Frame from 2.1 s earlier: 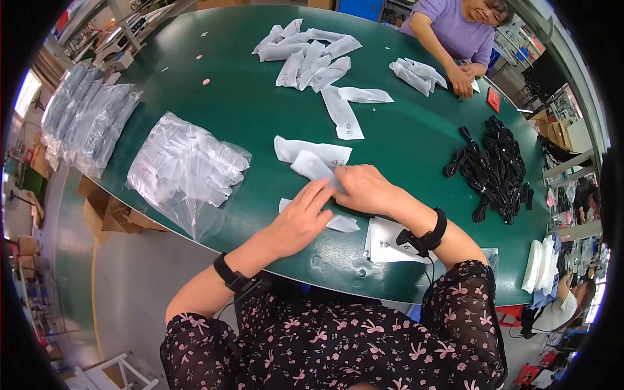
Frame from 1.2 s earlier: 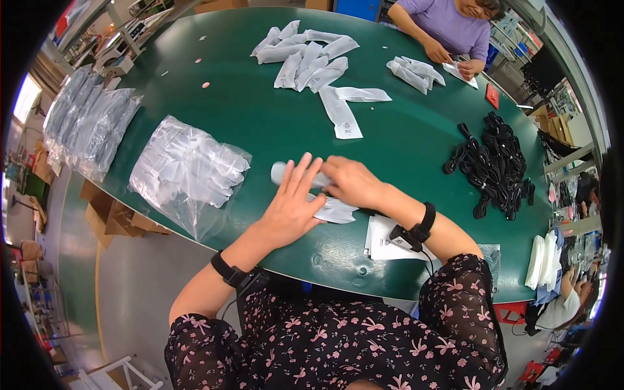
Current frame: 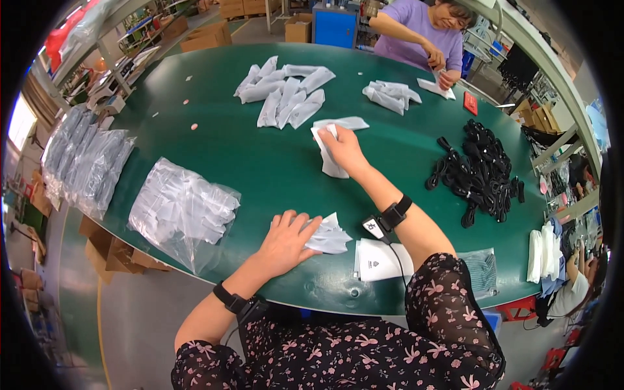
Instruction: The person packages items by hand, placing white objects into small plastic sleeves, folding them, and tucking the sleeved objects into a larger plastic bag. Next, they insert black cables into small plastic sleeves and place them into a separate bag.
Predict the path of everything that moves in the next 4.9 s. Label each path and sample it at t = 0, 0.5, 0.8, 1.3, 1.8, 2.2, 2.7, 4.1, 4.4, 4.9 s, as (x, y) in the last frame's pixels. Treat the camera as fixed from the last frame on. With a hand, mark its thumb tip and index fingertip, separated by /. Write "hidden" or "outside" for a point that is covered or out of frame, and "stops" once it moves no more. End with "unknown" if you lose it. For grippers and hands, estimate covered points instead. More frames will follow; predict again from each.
bundle of white sleeved cables: (314, 234) (314, 232) (315, 235) (317, 224) (314, 227) (318, 228) (321, 232) (306, 222) (308, 219) (314, 225)
white sleeved cable: (331, 151) (309, 187) (307, 204) hidden hidden hidden hidden hidden hidden hidden
white sleeved cable: (344, 123) (344, 123) (344, 123) (344, 123) (339, 126) (319, 164) (313, 196) hidden hidden hidden
left hand: (314, 253)/(320, 216) (314, 251)/(312, 213) (310, 246)/(312, 204) (313, 246)/(311, 195) (311, 249)/(310, 202) (314, 252)/(315, 205) (315, 246)/(315, 209) (278, 216)/(273, 223) (288, 217)/(281, 211) (306, 205)/(303, 190)
right hand: (317, 132)/(316, 135) (318, 193)/(319, 177) (319, 219)/(311, 195) (317, 249)/(311, 197) (329, 132)/(324, 118) (302, 156)/(299, 148) (329, 207)/(323, 183) (328, 249)/(314, 204) (327, 249)/(316, 203) (330, 248)/(313, 208)

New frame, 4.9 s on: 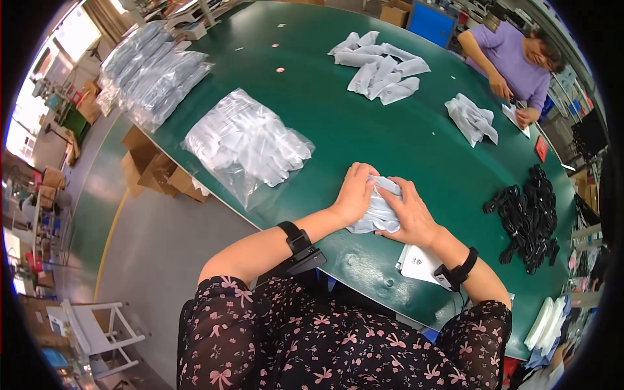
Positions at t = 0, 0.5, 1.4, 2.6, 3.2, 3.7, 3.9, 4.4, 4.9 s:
bundle of white sleeved cables: (374, 205) (354, 200) (269, 156) hidden hidden hidden hidden hidden hidden
bundle of white sleeved cables: (472, 119) (472, 119) (472, 119) (472, 119) (473, 119) (452, 124) (424, 142) (416, 156) (416, 153)
left hand: (372, 182)/(374, 167) (268, 188)/(255, 180) (264, 202)/(260, 204) (272, 212)/(267, 173) (255, 209)/(267, 192) (259, 210)/(271, 191) (289, 221)/(299, 203) (336, 235)/(347, 222) (349, 235)/(356, 225)
right hand: (380, 232)/(381, 188) (366, 231)/(363, 186) (253, 200)/(258, 166) (267, 195)/(270, 190) (457, 112)/(470, 103) (442, 114)/(450, 111) (411, 134)/(418, 123) (386, 151)/(385, 144) (373, 178)/(365, 166)

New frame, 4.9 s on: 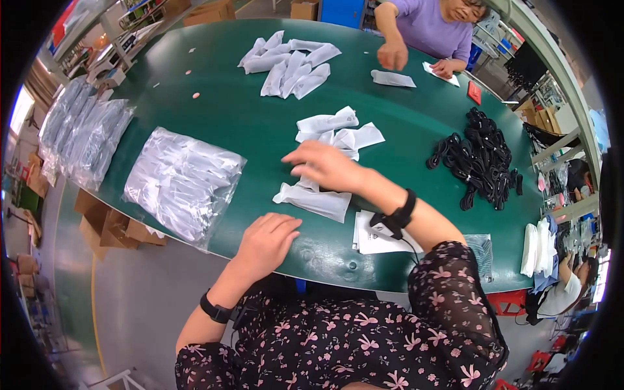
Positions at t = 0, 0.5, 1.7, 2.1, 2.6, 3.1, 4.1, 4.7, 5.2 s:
bundle of white sleeved cables: (336, 138) (329, 137) (340, 133) (340, 133) (315, 210) (321, 211) (325, 211) (323, 198) (320, 194)
left hand: (296, 236)/(299, 225) (298, 222)/(306, 205) (310, 218)/(312, 206) (310, 223)/(320, 199) (314, 226)/(322, 207) (319, 226)/(327, 195) (319, 232)/(332, 204) (321, 227)/(332, 198) (321, 216)/(321, 169)
right hand: (302, 175)/(290, 167) (316, 154)/(313, 145) (320, 210)/(319, 194) (336, 158)/(340, 150) (342, 167)/(344, 155) (320, 146)/(318, 138) (333, 133)/(334, 121) (334, 183)/(330, 170) (330, 221)/(322, 173)

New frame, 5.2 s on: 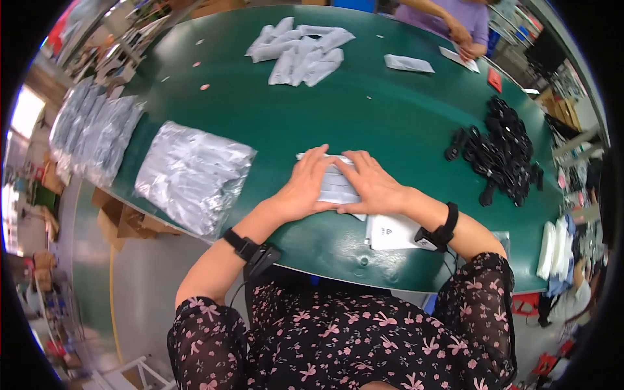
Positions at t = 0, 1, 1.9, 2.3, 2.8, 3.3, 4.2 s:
large clear plastic bag of sleeved items: (195, 175) (184, 172) (186, 171) (182, 171) (183, 168) (194, 175) (194, 175)
bundle of white sleeved cables: (333, 182) (319, 171) (283, 175) (247, 197) (211, 157) hidden hidden
bundle of white sleeved cables: (305, 64) (305, 64) (305, 64) (305, 64) (305, 64) (305, 64) (314, 137)
left hand: (335, 206)/(334, 157) (241, 167)/(240, 145) (228, 197)/(223, 190) (215, 194)/(213, 194) (221, 188)/(219, 190) (245, 217)/(244, 213) (279, 228)/(274, 215)
right hand: (344, 211)/(335, 161) (339, 190)/(327, 154) (311, 196)/(292, 156) (274, 209)/(249, 172) (223, 183)/(220, 139) (258, 158)/(249, 144) (317, 160)/(301, 136)

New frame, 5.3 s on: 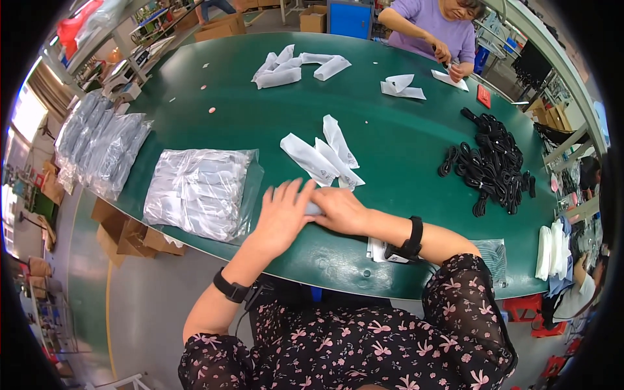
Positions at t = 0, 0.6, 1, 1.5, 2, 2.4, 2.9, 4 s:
bundle of white sleeved cables: (324, 156) (321, 157) (321, 154) (303, 233) (308, 224) (310, 221) (320, 221) (323, 212)
white sleeved cable: (403, 92) (403, 92) (403, 92) (403, 92) (403, 92) (403, 92) (403, 92) (379, 103)
left hand: (306, 211)/(306, 193) (288, 232)/(289, 214) (299, 225)/(304, 208) (309, 242)/(312, 229) (309, 237)/(313, 223) (318, 236)/(321, 217) (320, 239)/(319, 213) (318, 244)/(322, 199)
right hand: (312, 219)/(315, 200) (311, 172)/(316, 158) (307, 165)/(309, 156) (294, 193)/(294, 176) (335, 196)/(340, 184) (326, 207)/(332, 196) (336, 159)/(345, 152) (383, 117)/(386, 115)

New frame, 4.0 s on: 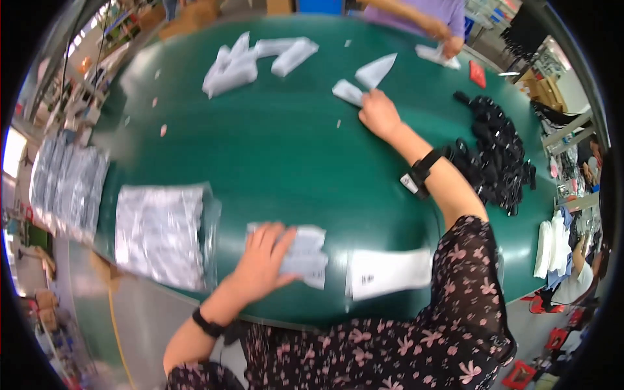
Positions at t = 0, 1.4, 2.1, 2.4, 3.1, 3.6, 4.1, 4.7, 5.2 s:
large clear plastic bag of sleeved items: (164, 235) (164, 235) (146, 248) (153, 240) (160, 234) (169, 230) stops
bundle of white sleeved cables: (293, 253) (264, 259) (184, 258) (175, 250) hidden hidden hidden hidden hidden
left hand: (295, 276)/(293, 231) (267, 263)/(239, 231) (172, 267)/(169, 266) (181, 277)/(178, 277) (173, 266)/(166, 255) (165, 231)/(158, 206) (164, 226)/(157, 200) (166, 221)/(158, 195) (174, 219)/(163, 191)
right hand: (362, 111)/(366, 107) (306, 254)/(282, 225) (206, 265)/(194, 237) (188, 269)/(182, 245) (179, 265)/(168, 236) (199, 244)/(199, 236) (193, 245)/(193, 230) (197, 241)/(199, 226) (197, 248)/(190, 238)

